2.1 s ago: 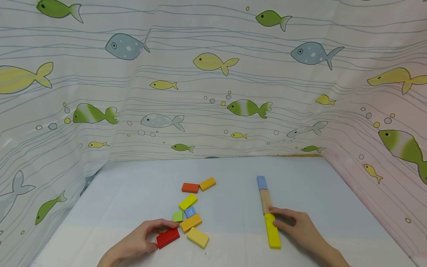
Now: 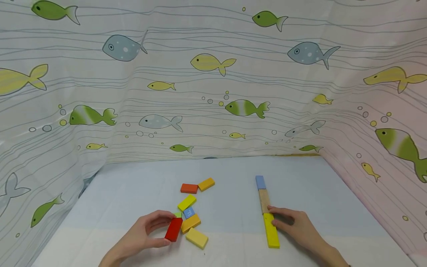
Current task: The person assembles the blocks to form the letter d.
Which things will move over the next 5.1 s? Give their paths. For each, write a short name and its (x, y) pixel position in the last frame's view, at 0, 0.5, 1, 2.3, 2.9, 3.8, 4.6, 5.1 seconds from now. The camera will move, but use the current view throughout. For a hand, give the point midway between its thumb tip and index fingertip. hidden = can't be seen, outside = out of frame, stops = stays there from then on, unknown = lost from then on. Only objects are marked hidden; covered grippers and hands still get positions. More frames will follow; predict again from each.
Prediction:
dark red rectangular block: (173, 229) (183, 223) (196, 215) (225, 204) (235, 201) (245, 202) (246, 194) (245, 187)
left hand: (167, 227) (177, 219) (190, 214) (218, 203) (230, 199) (240, 201) (241, 192) (241, 187)

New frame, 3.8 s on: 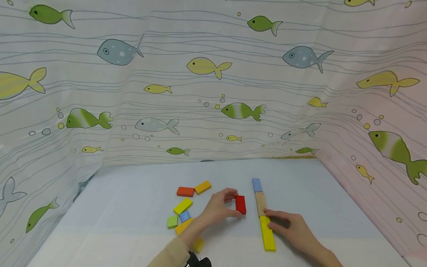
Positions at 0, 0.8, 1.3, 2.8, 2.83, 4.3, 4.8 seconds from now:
dark red rectangular block: (241, 205) (242, 197) (242, 190) (244, 180) (244, 180) (250, 172) (254, 172)
left hand: (236, 203) (237, 195) (237, 189) (238, 179) (238, 179) (243, 171) (247, 171)

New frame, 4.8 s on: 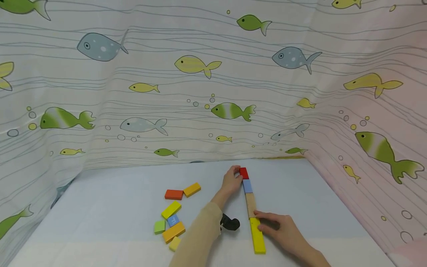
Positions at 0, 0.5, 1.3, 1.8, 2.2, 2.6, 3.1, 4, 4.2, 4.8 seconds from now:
left hand: (237, 172) (239, 174) (240, 175) (235, 180) (233, 185) (227, 189) (211, 196) (173, 207) (166, 208) (163, 210)

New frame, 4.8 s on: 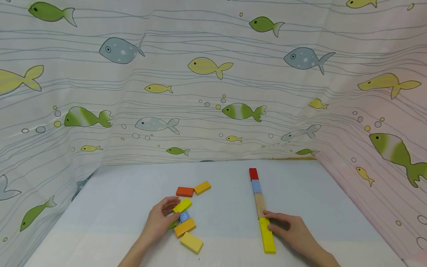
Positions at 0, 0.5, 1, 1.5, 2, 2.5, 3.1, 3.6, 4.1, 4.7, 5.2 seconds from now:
bright yellow rectangular block: (182, 205) (183, 205) (183, 206) (183, 205) (182, 206) (182, 204) (196, 200) (214, 198) (231, 197) (239, 197) (241, 196)
left hand: (175, 206) (175, 206) (174, 207) (174, 208) (174, 208) (174, 206) (187, 202) (206, 198) (223, 197) (232, 196) (234, 196)

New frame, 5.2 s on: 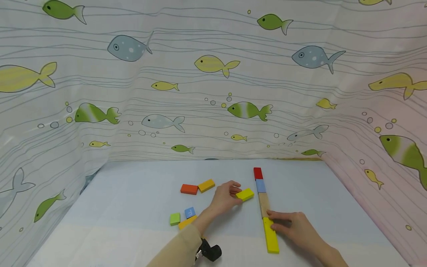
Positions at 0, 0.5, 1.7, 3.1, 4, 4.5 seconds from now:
left hand: (238, 195) (240, 194) (242, 193) (238, 194) (196, 186) (181, 186)

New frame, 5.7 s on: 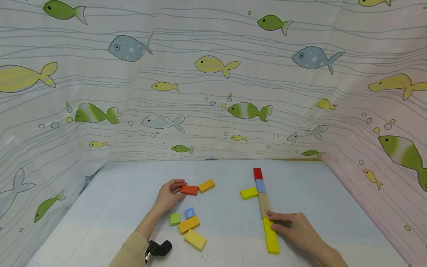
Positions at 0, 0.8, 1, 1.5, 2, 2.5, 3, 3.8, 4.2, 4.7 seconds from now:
orange-red rectangular block: (189, 190) (190, 190) (190, 191) (190, 192) (189, 192) (187, 192) (194, 192) (217, 197) (228, 201) (232, 202)
left hand: (181, 188) (182, 189) (182, 190) (182, 190) (180, 191) (180, 191) (186, 193) (210, 196) (221, 200) (224, 202)

